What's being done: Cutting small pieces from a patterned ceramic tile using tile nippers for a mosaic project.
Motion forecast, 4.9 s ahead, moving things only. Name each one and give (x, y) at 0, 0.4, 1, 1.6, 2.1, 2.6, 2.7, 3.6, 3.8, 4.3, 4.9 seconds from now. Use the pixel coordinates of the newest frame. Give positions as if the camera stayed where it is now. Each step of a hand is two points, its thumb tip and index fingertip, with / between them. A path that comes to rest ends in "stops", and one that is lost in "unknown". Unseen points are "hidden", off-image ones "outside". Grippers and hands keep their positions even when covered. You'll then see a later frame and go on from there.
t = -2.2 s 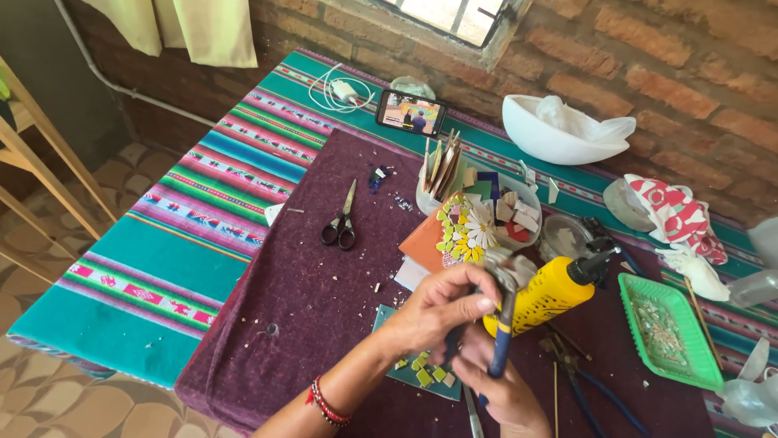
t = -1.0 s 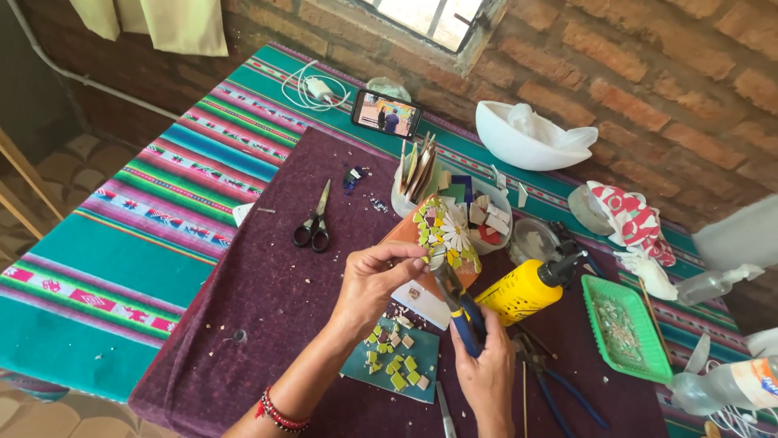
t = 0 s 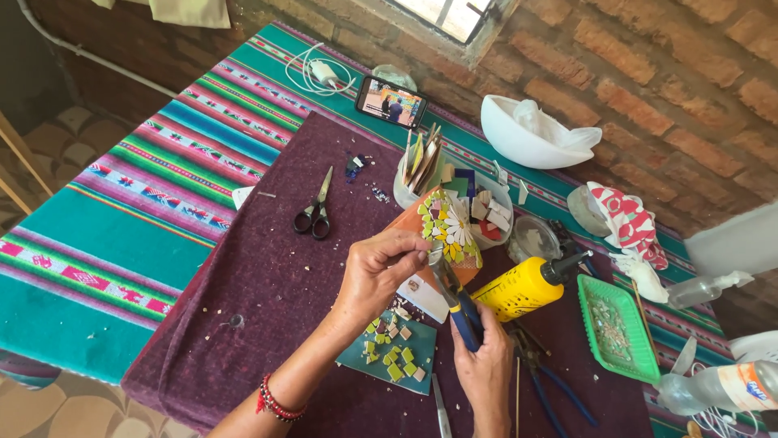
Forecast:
blue-handled tile nippers: (458, 303) (459, 303) (458, 305) (458, 305) (457, 307) (455, 308) (455, 306) (470, 303) (466, 302) (438, 304) (429, 300)
small green tile piece: (430, 252) (430, 253) (429, 254) (430, 254) (428, 255) (424, 255) (425, 255) (425, 251) (420, 271) (414, 323) (378, 319)
left hand: (426, 253)/(433, 246) (426, 253)/(434, 245) (426, 253)/(433, 248) (425, 257)/(431, 246) (423, 257)/(430, 251) (419, 254)/(428, 249) (422, 256)/(429, 248) (415, 248)/(424, 244) (420, 274)/(418, 264) (415, 328)/(417, 318) (374, 319)/(380, 313)
right hand: (452, 322)/(464, 306) (451, 321)/(466, 305) (450, 321)/(461, 311) (451, 322)/(465, 304) (451, 323)/(464, 309) (448, 324)/(455, 337) (449, 324)/(455, 338) (461, 319)/(451, 315) (452, 314)/(441, 345) (416, 336)/(424, 325) (417, 336)/(421, 327)

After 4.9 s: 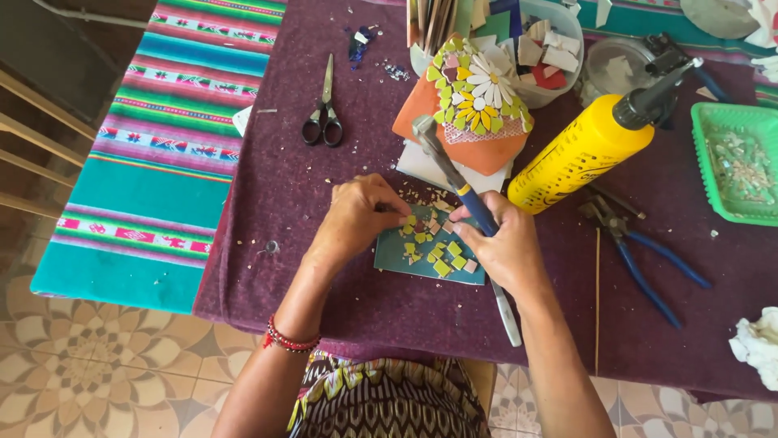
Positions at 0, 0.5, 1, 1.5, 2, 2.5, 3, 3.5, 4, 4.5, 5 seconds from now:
blue-handled tile nippers: (463, 189) (445, 194) (474, 196) (466, 213) (484, 185) (474, 191) (485, 173) (482, 174) (500, 208) (501, 184) (484, 183)
small green tile piece: hidden hidden hidden hidden (417, 142) (400, 140) (448, 170) (494, 166) (505, 204) (412, 139) (412, 135)
left hand: (405, 221)/(410, 213) (419, 227)/(423, 219) (453, 229)/(465, 198) (450, 217)/(453, 202) (422, 155)/(412, 130) (398, 147)/(395, 132) (446, 173)/(447, 168) (488, 168)/(493, 160) (500, 205)/(506, 198) (412, 143)/(405, 139) (404, 137)/(404, 124)
right hand: (456, 230)/(458, 220) (452, 233)/(462, 221) (444, 216)/(464, 204) (456, 224)/(469, 211) (476, 207)/(483, 211) (462, 219)/(483, 206) (474, 203)/(496, 188) (452, 220)/(490, 176) (464, 282)/(422, 241) (491, 208)/(505, 210) (488, 213)/(505, 183)

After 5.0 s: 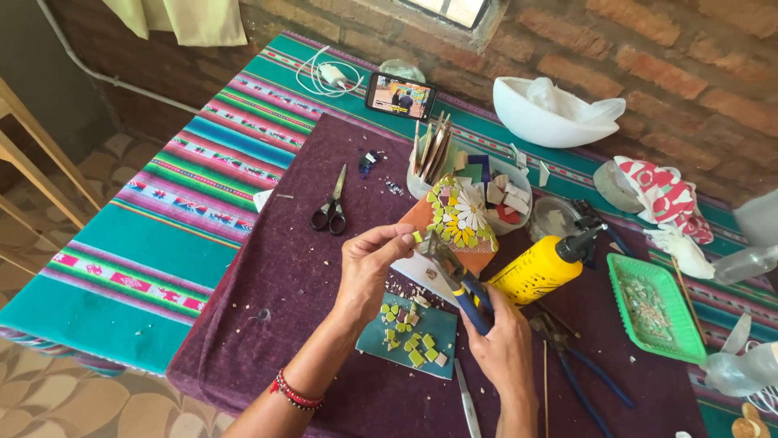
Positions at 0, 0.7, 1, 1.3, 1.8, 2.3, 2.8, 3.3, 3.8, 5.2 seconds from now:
blue-handled tile nippers: (462, 285) (459, 289) (460, 290) (465, 290) (463, 290) (464, 291) (465, 294) (486, 281) (479, 287) (469, 290)
small green tile piece: (417, 236) (418, 240) (418, 242) (415, 238) (419, 240) (419, 243) (420, 245) (429, 247) (433, 246) (427, 247)
left hand: (411, 236)/(412, 227) (412, 239)/(414, 230) (413, 239)/(415, 231) (410, 237)/(410, 232) (413, 242)/(414, 233) (414, 245)/(416, 237) (415, 246)/(417, 236) (426, 250)/(432, 241) (429, 248)/(432, 238) (421, 249)/(421, 238)
right hand: (464, 311)/(478, 288) (459, 311)/(470, 295) (457, 313)/(472, 313) (460, 312)/(477, 322) (459, 313)/(471, 293) (460, 314)/(474, 296) (462, 315)/(476, 313) (480, 305)/(491, 317) (495, 310)/(502, 290) (477, 321)/(491, 299)

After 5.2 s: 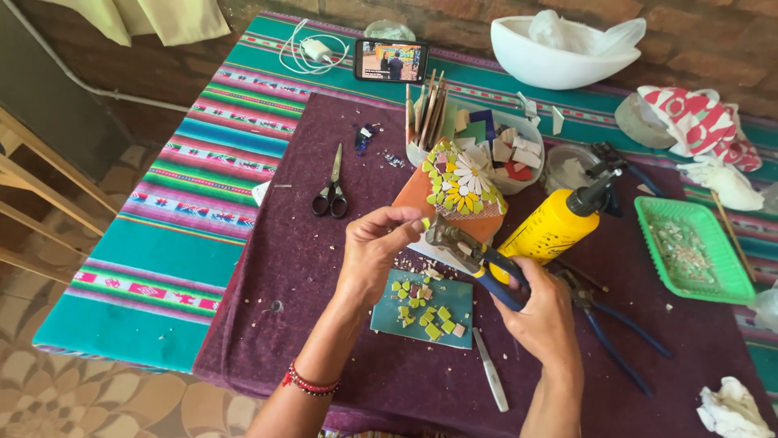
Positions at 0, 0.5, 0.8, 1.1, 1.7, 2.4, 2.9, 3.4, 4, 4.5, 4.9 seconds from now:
blue-handled tile nippers: (480, 260) (479, 262) (483, 265) (481, 264) (481, 262) (481, 264) (494, 260) (506, 257) (479, 260) stops
right hand: (492, 291)/(504, 267) (491, 292)/(501, 268) (492, 294)/(501, 278) (491, 296)/(502, 280) (489, 292)/(499, 268) (481, 293)/(495, 284) (489, 280)/(511, 287) (501, 277)/(517, 286) (485, 286)/(503, 270) (483, 287)/(499, 268) (483, 287)/(497, 275)

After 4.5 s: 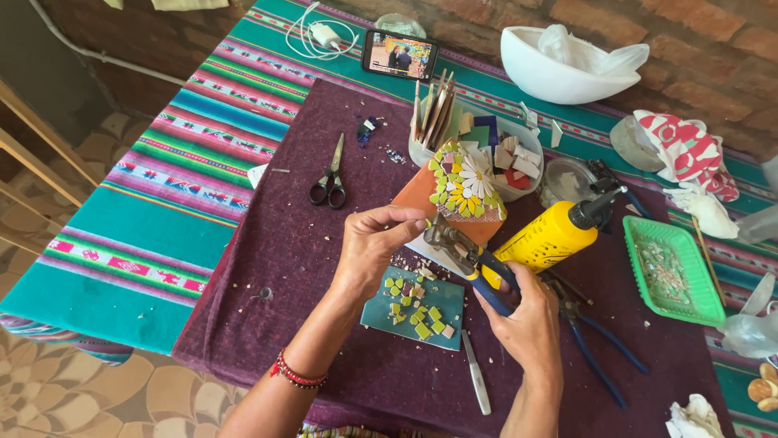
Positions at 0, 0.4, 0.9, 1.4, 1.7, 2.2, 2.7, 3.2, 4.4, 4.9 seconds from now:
blue-handled tile nippers: (477, 266) (476, 266) (482, 263) (477, 266) (477, 266) (481, 267) (481, 264) (472, 243) (488, 263) (471, 268)
small green tile piece: (429, 223) (428, 225) (423, 217) (429, 223) (430, 224) (425, 217) (428, 219) (453, 251) (427, 217) (430, 221)
left hand: (423, 224)/(423, 215) (424, 228)/(423, 218) (418, 219)/(422, 209) (423, 223)/(428, 215) (425, 223)/(430, 217) (418, 219)/(420, 210) (429, 228)/(426, 215) (452, 257)/(451, 245) (430, 222)/(426, 221) (426, 223)/(429, 215)
right hand: (477, 291)/(494, 273) (477, 291)/(491, 280) (484, 288)/(500, 281) (480, 292)/(498, 271) (479, 291)/(496, 275) (480, 291)/(497, 288) (470, 288)/(491, 287) (461, 277)/(502, 259) (475, 277)/(485, 283) (465, 288)/(480, 268)

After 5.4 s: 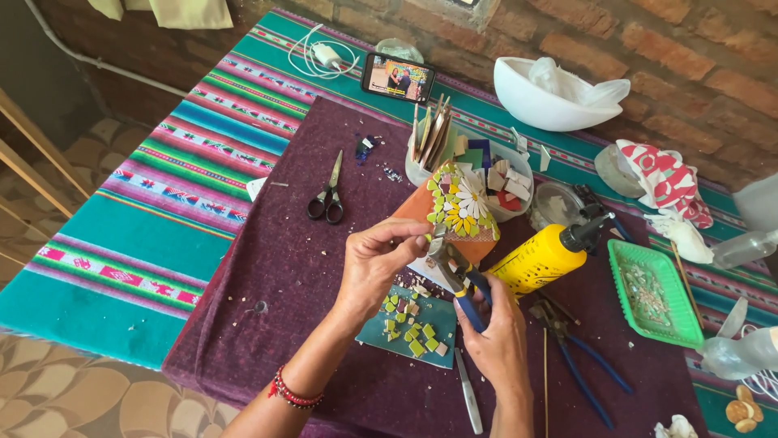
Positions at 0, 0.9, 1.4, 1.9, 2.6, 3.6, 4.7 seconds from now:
right hand: (457, 305)/(475, 279) (456, 305)/(470, 281) (457, 307)/(467, 296) (456, 308)/(471, 282) (461, 309)/(471, 286) stops

